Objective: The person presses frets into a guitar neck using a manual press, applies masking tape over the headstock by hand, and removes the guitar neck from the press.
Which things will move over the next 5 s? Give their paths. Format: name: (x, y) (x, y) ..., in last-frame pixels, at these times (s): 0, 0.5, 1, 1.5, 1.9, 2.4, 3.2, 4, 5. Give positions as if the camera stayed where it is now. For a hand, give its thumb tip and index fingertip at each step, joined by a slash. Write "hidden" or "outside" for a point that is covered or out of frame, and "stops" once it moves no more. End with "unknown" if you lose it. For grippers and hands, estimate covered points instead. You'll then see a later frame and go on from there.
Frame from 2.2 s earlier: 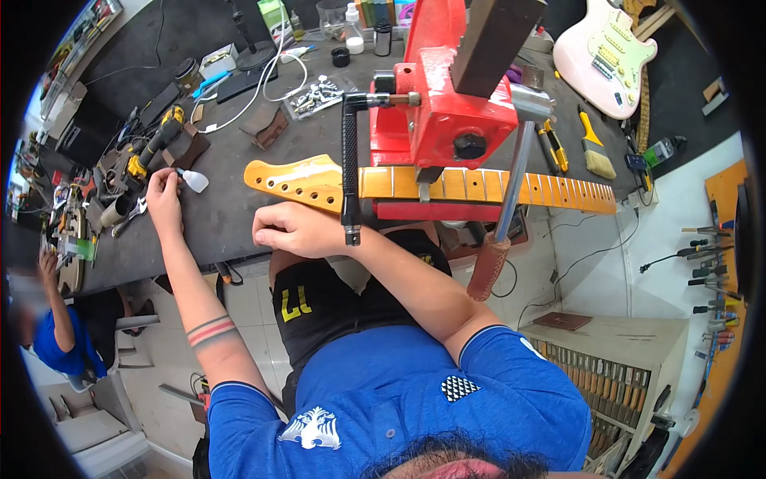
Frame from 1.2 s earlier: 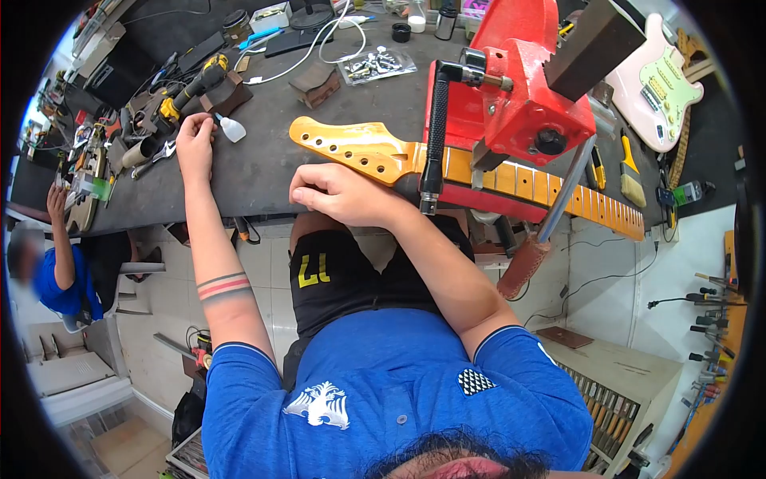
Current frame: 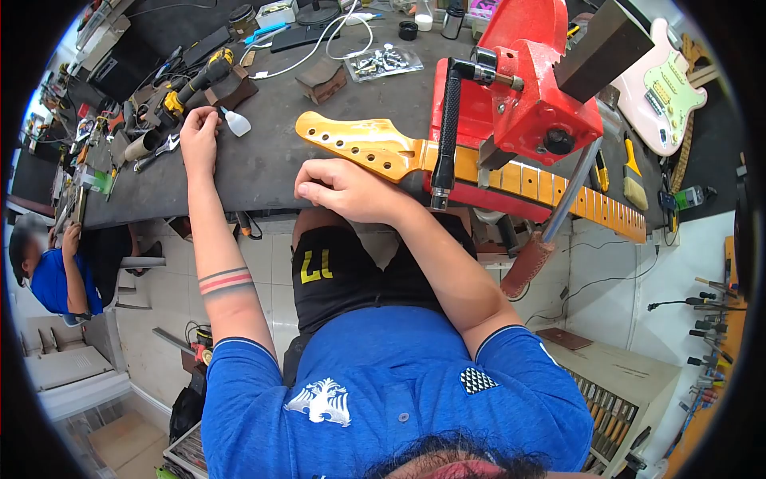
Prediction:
left hand: (214, 111)/(216, 109) (213, 111)/(216, 109) (152, 145)/(149, 136) (405, 436)/(447, 437) (441, 452)/(495, 476) (504, 448)/(550, 470) (241, 185)/(243, 197) (242, 132)/(232, 157) (243, 126)/(235, 150)
right hand: (299, 192)/(303, 196) (299, 192)/(303, 196) (300, 191)/(303, 195) (300, 190)/(300, 197) (299, 191)/(300, 197) (300, 191)/(302, 197) (300, 193)/(302, 195) (303, 208)/(317, 199) (308, 210)/(330, 201)

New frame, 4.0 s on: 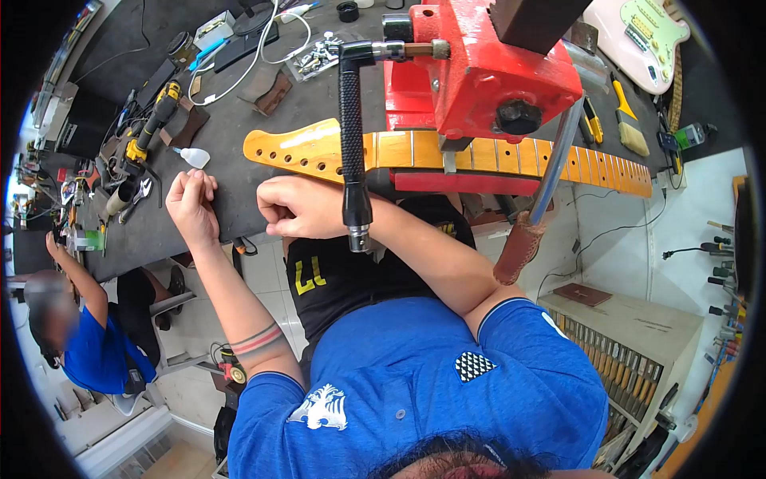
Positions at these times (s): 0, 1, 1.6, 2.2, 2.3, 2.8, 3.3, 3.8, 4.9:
left hand: (197, 168)/(194, 195) (197, 161)/(196, 187) (200, 163)/(200, 187) (200, 163)/(199, 189) (200, 163)/(199, 190) (202, 163)/(201, 189) (203, 162)/(205, 186) (211, 159)/(218, 184) (217, 165)/(212, 191)
right hand: (269, 231)/(281, 220) (274, 233)/(292, 219) (269, 233)/(290, 213) (272, 233)/(290, 216) (272, 233)/(292, 215) (270, 232)/(290, 214) (264, 236)/(303, 220) (256, 219)/(294, 222) (257, 230)/(282, 222)

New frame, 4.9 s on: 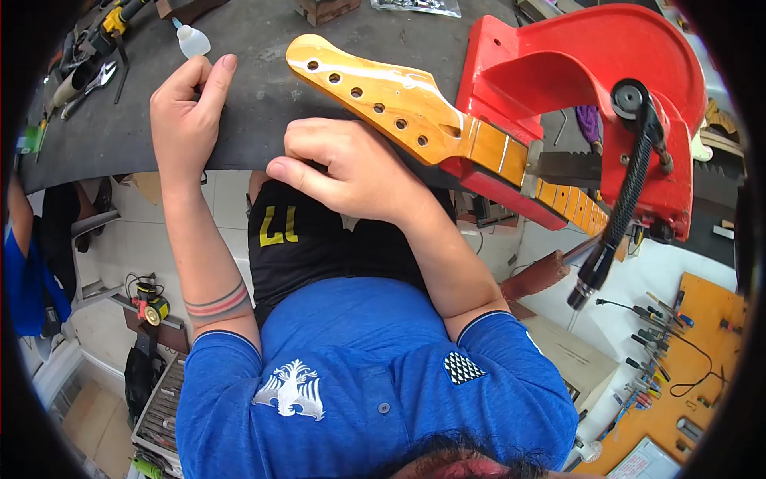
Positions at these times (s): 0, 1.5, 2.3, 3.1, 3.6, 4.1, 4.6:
left hand: (229, 61)/(206, 96) (211, 81)/(212, 104) (237, 71)/(232, 82) (255, 62)/(228, 89) stops
right hand: (273, 175)/(305, 172) (259, 185)/(286, 172) (259, 177)/(289, 167) (283, 186)/(328, 176) (283, 171)/(319, 165) (280, 184)/(324, 179) (282, 178)/(326, 174)

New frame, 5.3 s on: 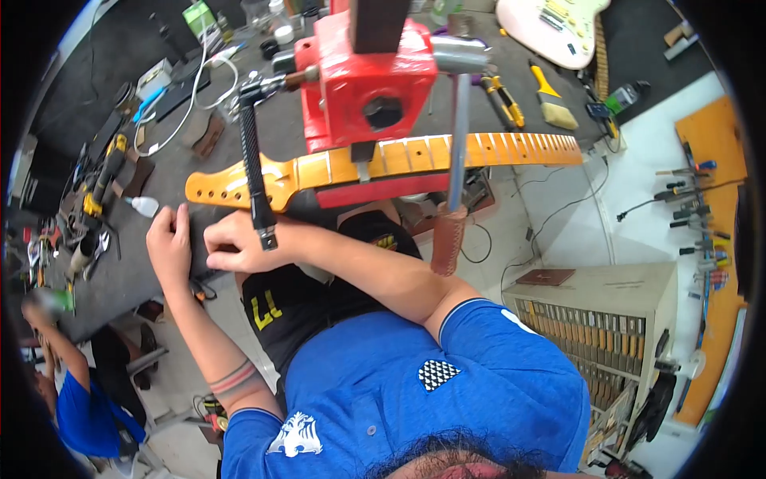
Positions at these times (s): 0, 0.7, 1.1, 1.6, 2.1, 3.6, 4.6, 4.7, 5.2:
black ratchet wrench: (254, 165) (254, 165) (254, 165) (254, 165) (254, 165) (254, 165) (229, 168) (232, 165) (259, 140)
steel press lever with brown leather grip: (457, 174) (457, 174) (457, 174) (457, 174) (457, 174) (457, 174) (462, 152) (462, 154) (458, 162)
left hand: (183, 205)/(171, 231) (172, 210)/(165, 233) (66, 405)/(74, 407) outside/(119, 473) outside unknown
right hand: (213, 265)/(224, 256) (217, 279)/(232, 269) (396, 471)/(391, 446) outside (613, 430)/(640, 428) unknown

